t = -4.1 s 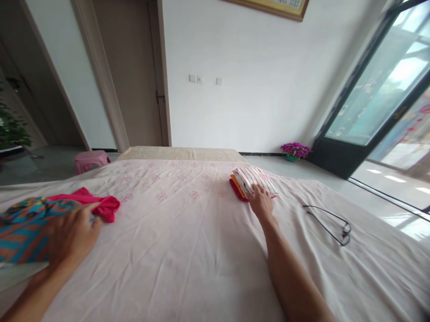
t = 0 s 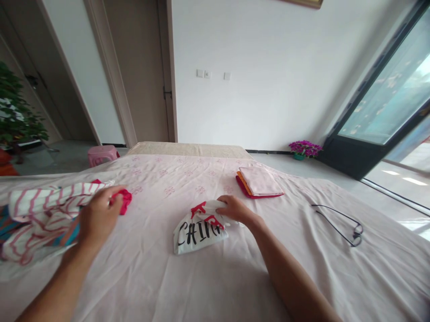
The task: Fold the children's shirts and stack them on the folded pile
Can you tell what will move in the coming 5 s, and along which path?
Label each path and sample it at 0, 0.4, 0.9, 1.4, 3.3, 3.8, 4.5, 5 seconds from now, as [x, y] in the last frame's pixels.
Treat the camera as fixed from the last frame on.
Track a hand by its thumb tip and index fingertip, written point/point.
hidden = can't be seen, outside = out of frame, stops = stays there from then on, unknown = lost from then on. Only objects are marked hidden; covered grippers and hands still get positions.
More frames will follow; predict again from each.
white shirt with CHINA print: [200, 229] [199, 219] [180, 231] [182, 233] [61, 203] stops
pale pink shirt: [261, 181] [261, 181] [261, 181] [261, 181] [213, 200] [193, 234] [198, 253] [198, 256]
left hand: [121, 198]/[123, 189] [173, 215]/[172, 214] [135, 207]/[141, 203] [164, 238]/[167, 236] [149, 205]/[149, 200] [181, 236]/[183, 235] [159, 210]/[161, 207] [180, 230]/[180, 235]
right hand: [220, 212]/[217, 209] [226, 199]/[224, 192] [224, 243]/[215, 248] [201, 236]/[203, 229] [225, 185]/[218, 187] [207, 215]/[203, 203] [205, 226]/[205, 217] [201, 229]/[198, 228]

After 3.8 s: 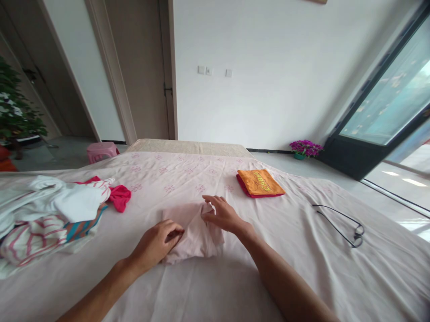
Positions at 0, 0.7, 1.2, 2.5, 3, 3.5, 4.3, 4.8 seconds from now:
pale pink shirt: [193, 233] [198, 253] [198, 255] hidden hidden [47, 219] stops
orange shirt: [261, 182] [261, 182] [261, 182] [261, 182] [262, 181] [259, 181] [182, 238] [188, 229]
left hand: [180, 234]/[182, 233] [158, 208]/[160, 205] [180, 228]/[180, 234] unknown
right hand: [207, 213]/[203, 202] [205, 225]/[205, 215] [200, 228]/[198, 227] [231, 202]/[231, 200] [250, 193]/[252, 181] [256, 180]/[252, 182] [204, 243]/[196, 224] unknown

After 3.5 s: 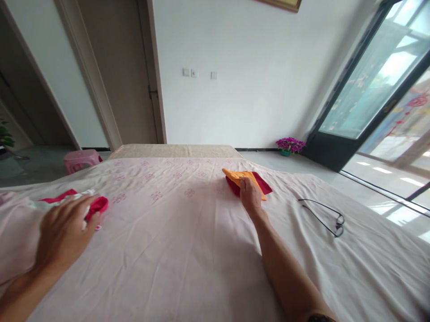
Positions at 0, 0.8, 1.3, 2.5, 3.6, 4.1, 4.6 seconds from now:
orange shirt: [246, 182] [167, 250] [174, 239] [145, 237] hidden hidden outside
dark red shirt: [261, 184] [261, 184] [261, 184] [261, 184] [261, 184] [249, 184] [218, 199]
right hand: [243, 180]/[241, 183] [193, 251]/[184, 231] unknown

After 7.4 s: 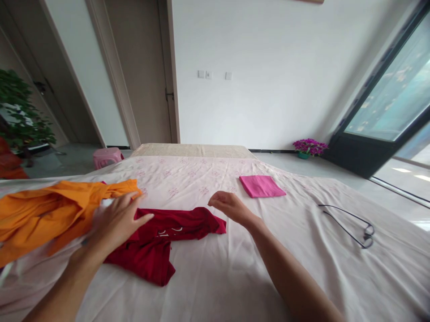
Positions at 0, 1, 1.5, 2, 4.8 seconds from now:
dark red shirt: [160, 237] hidden hidden [110, 202] [110, 202]
bright pink shirt: [262, 186] [262, 186] [262, 184] [228, 197] [46, 197]
right hand: [213, 203]/[209, 206] [240, 197]/[237, 191] [260, 195]/[256, 188] [237, 166]/[236, 175] [217, 215]/[214, 205]

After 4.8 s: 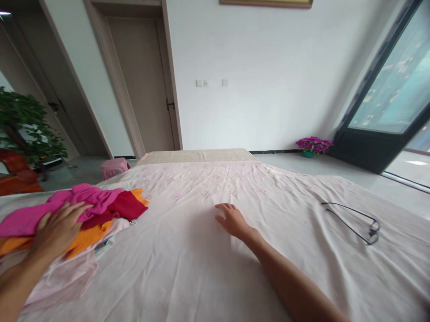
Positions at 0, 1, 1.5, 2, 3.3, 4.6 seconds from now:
bright pink shirt: [64, 205] [69, 205] [69, 205] [69, 205] [69, 205] [127, 192]
right hand: [218, 216]/[215, 207] [287, 216]/[286, 206] [288, 216]/[286, 207] [286, 215]/[284, 206] [285, 211]/[288, 206] [289, 211]/[290, 208]

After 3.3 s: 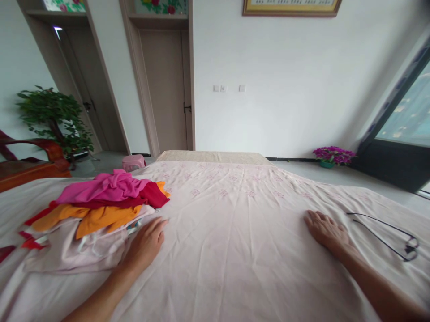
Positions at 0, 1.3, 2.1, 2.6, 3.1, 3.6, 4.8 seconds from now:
bright pink shirt: [107, 187] [164, 180] [198, 216] [197, 215] [199, 218] [199, 216] [216, 214]
left hand: [159, 232]/[169, 221] [186, 186]/[190, 177] [176, 214]/[179, 204] [172, 208]/[173, 204] [180, 212]/[181, 210] [184, 214]/[185, 213] [194, 216]/[196, 208]
right hand: [307, 217]/[309, 213] [311, 217]/[312, 215] [310, 219]/[312, 215] [310, 220]/[311, 215] [310, 220]/[310, 215] [287, 217]/[282, 213] [267, 211]/[262, 207]

